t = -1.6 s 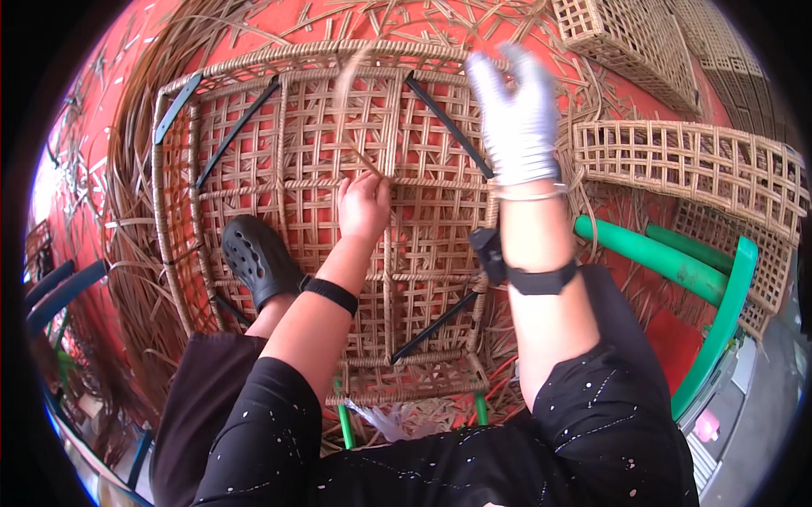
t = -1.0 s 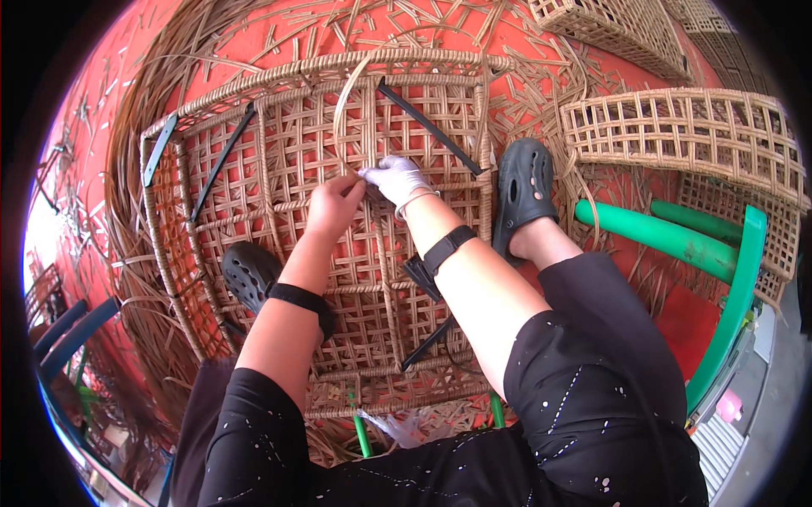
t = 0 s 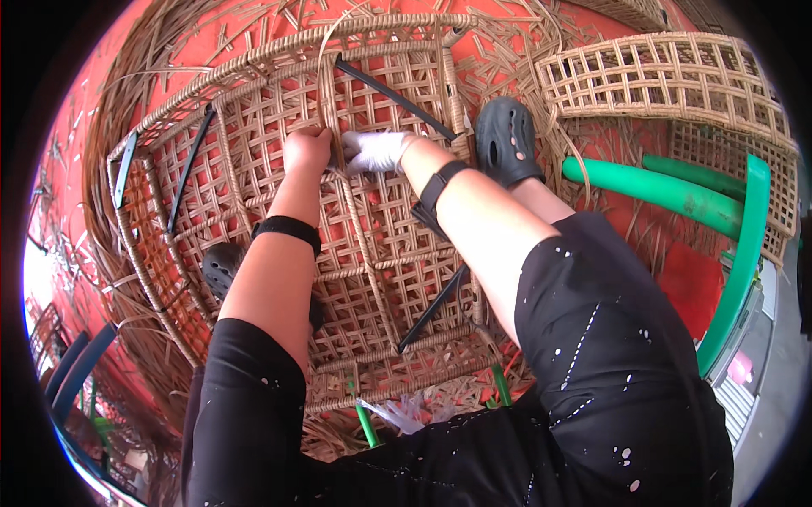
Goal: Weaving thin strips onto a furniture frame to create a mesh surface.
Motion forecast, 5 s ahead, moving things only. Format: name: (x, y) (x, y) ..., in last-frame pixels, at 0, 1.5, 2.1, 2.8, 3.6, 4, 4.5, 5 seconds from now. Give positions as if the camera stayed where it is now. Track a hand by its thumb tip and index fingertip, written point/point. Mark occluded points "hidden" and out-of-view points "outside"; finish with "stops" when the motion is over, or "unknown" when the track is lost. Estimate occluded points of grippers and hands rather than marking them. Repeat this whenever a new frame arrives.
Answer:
woven wicker basket frame with black braces: (317, 210) (317, 210) (317, 210) (317, 210) (317, 210) (317, 210) (317, 210) (275, 226)
long thin tan rattan strip: (325, 74) hidden hidden hidden outside outside outside (497, 423)
left hand: (330, 131)/(320, 133) outside (155, 456)/(178, 436) outside (374, 455)/(342, 428) (352, 464)/(388, 464) (361, 379)/(383, 367) (343, 408)/(391, 411)
right hand: (345, 178)/(336, 158) (423, 235)/(420, 266) (383, 345)/(377, 312) (399, 302)/(388, 305) outside outside outside outside

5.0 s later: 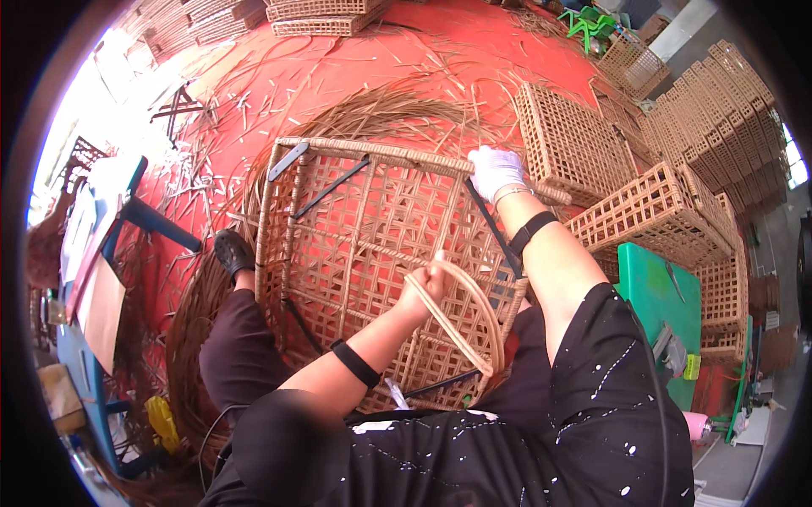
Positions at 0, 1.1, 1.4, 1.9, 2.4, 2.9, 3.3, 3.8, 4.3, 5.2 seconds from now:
woven wicker basket frame with black braces: (387, 260) (389, 261) (405, 269) (378, 262) (360, 240) (341, 242) (345, 227) (371, 248) (398, 236) (387, 227)
long thin tan rattan strip: (480, 304) (322, 434) (385, 425) (467, 439) (467, 408) (364, 351) (365, 338) (334, 332) (336, 313) (320, 329)
left hand: (443, 254)/(442, 288) (406, 275)/(398, 319) (451, 300)/(443, 341) (470, 321)/(465, 350) (444, 284)/(451, 320) (410, 256)/(425, 303) (406, 254)/(418, 300) (404, 278)/(398, 318) (414, 259)/(397, 294) (402, 267)/(388, 300)
right hand: (473, 172)/(473, 160) (470, 140)/(473, 127) (501, 212)/(530, 201) (388, 156)/(404, 127) (347, 97)/(346, 77) (262, 148)/(258, 145) (258, 198)/(247, 181) (561, 291)/(577, 245) (581, 245)/(573, 218) (595, 221)/(602, 191)

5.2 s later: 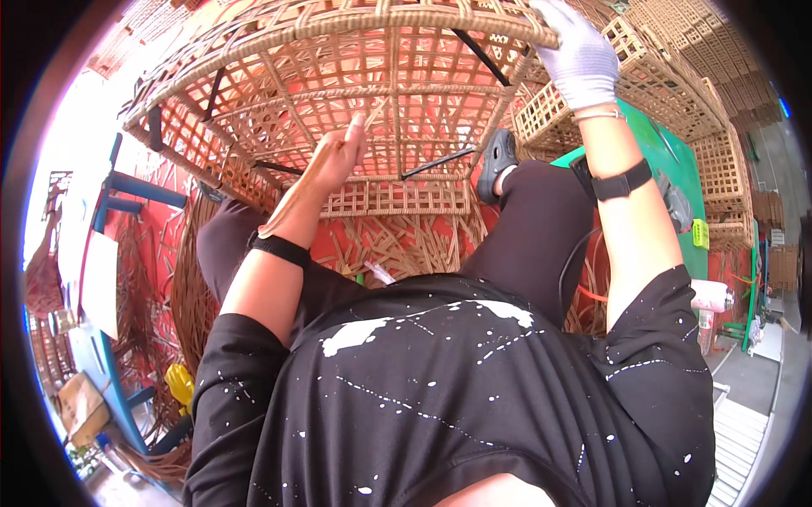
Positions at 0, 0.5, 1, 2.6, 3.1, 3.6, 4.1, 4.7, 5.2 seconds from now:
woven wicker basket frame with black braces: (349, 99) (352, 93) (339, 105) (358, 112) (358, 112) (358, 112) (370, 101) (361, 87) (366, 88)
long thin tan rattan strip: (294, 196) (316, 191) (328, 206) (291, 191) (318, 248) (293, 274) (262, 142) (289, 74) (289, 46)
left hand: (363, 117)/(357, 156) (378, 118)/(371, 158) (381, 125)/(376, 164) (358, 138)/(363, 179) (372, 155)/(400, 177) (342, 186)/(376, 190) (259, 72)/(250, 22) (279, 21)/(268, 15) (287, 18)/(273, 12)
right hand: (539, 37)/(535, 8) (548, 45)/(544, 25) (570, 64)/(561, 42) (569, 142)/(613, 123) (453, 221)/(443, 202) (384, 186)/(390, 176) (382, 180)/(391, 173) (384, 179)/(401, 179) (386, 157)/(403, 165)

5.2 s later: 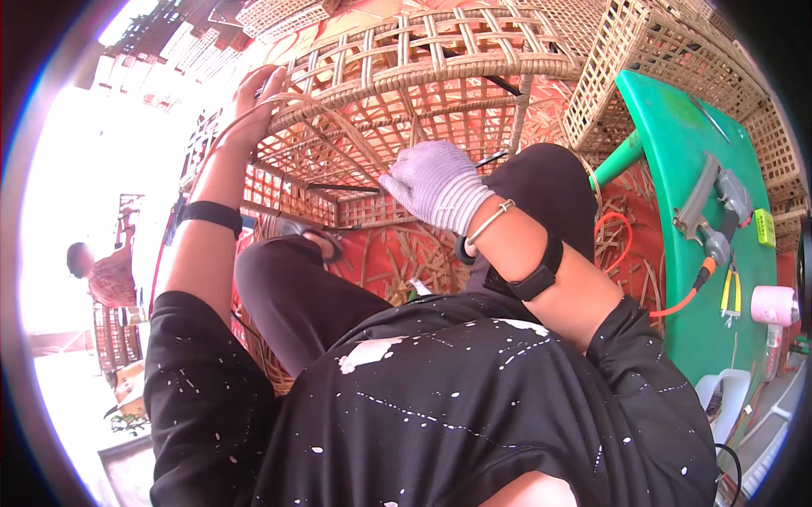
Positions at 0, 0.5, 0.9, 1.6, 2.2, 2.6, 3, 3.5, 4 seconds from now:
woven wicker basket frame with black braces: (387, 114) (385, 113) (384, 114) (361, 123) (299, 148) (299, 148) (299, 148) (299, 148) (264, 158)
long thin tan rattan strip: (279, 99) (273, 101) (269, 96) (351, 155) (337, 311) (347, 326) (435, 321) (507, 284) (475, 277)
left hand: (283, 71)/(276, 66) (282, 73)/(277, 69) (284, 75)/(278, 69) (297, 75)/(292, 69) (275, 95)/(271, 80) (345, 174)/(344, 158) (443, 165)/(428, 154) (438, 139)/(427, 135) (424, 125)/(424, 122)
right hand: (383, 178)/(409, 183) (392, 175)/(414, 181) (384, 171)/(409, 177) (405, 204)/(427, 204) (401, 204)/(412, 193) (401, 221)/(410, 212) (346, 268)/(345, 255) (374, 305)/(374, 293) (410, 281)/(403, 265)

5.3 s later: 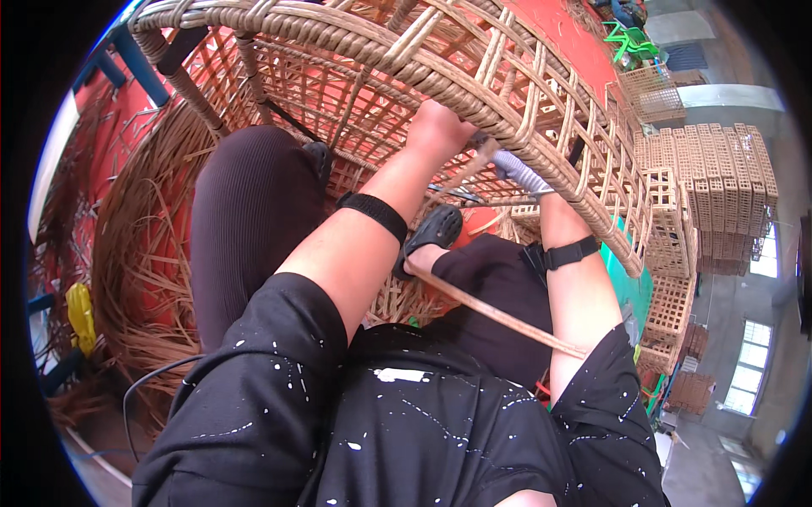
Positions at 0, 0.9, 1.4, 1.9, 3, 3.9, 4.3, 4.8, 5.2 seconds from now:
woven wicker basket frame with black braces: (393, 101) (384, 88) (384, 105) (385, 91) (390, 105) (394, 92) (389, 107) (389, 106) (376, 90)
long thin tan rattan strip: (463, 298) (520, 183) (429, 241) (449, 154) (438, 248) (482, 156) (438, 244) (435, 176) (468, 159)
left hand: (476, 124)/(462, 112) (480, 164)/(482, 140) (482, 155)/(479, 144) (479, 140)/(480, 146) (490, 150)/(489, 146) (493, 156)/(491, 137) (497, 151)/(490, 147) (491, 139)/(495, 148) (500, 157)/(498, 145)
right hand: (489, 150)/(490, 152) (465, 267)/(463, 292) (381, 341)/(413, 344) (501, 148)/(503, 139) (409, 328)/(422, 342) (498, 175)/(508, 180) (415, 325)/(429, 332) (509, 129)/(502, 115) (492, 192)/(504, 192)

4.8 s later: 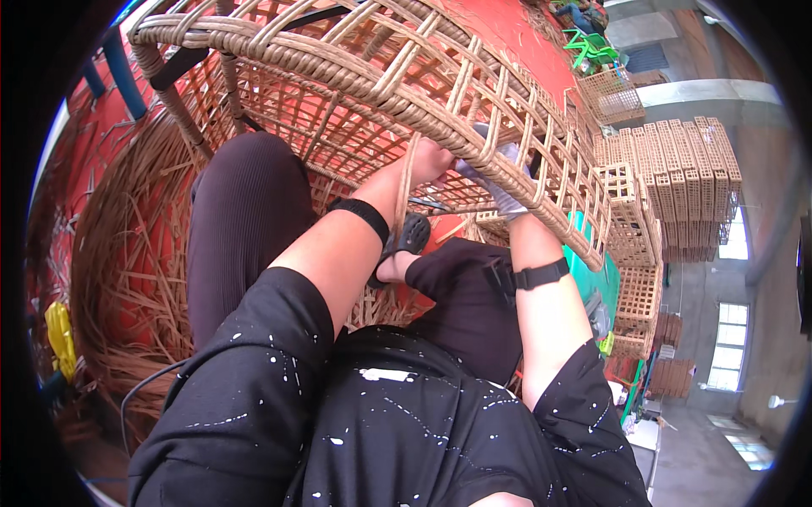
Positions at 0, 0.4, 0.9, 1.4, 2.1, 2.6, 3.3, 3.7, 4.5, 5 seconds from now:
woven wicker basket frame with black braces: (374, 117) (378, 100) (378, 119) (398, 130) (396, 153) (396, 131) (392, 133) (399, 138) (388, 134) (388, 139)
long thin tan rattan strip: (406, 184) (437, 167) (440, 256) (400, 191) (397, 125) (374, 137) (345, 154) (401, 257) (389, 238) (395, 225)
left hand: (457, 147)/(461, 155) (466, 163)/(463, 152) (459, 159)/(457, 158) (449, 141)/(457, 127) (431, 145)/(435, 141) (447, 152)/(450, 148) (441, 143)/(438, 139) (458, 148)/(462, 144) (443, 139)/(444, 144) (422, 146)/(429, 132)
right hand: (474, 137)/(467, 124) (459, 196)/(470, 196) (422, 335)/(420, 340) (435, 247)/(438, 232) (472, 139)/(473, 123) (462, 174)/(463, 169) (412, 280)/(420, 270) (473, 136)/(458, 130) (414, 311)/(421, 293) (447, 141)/(459, 124)

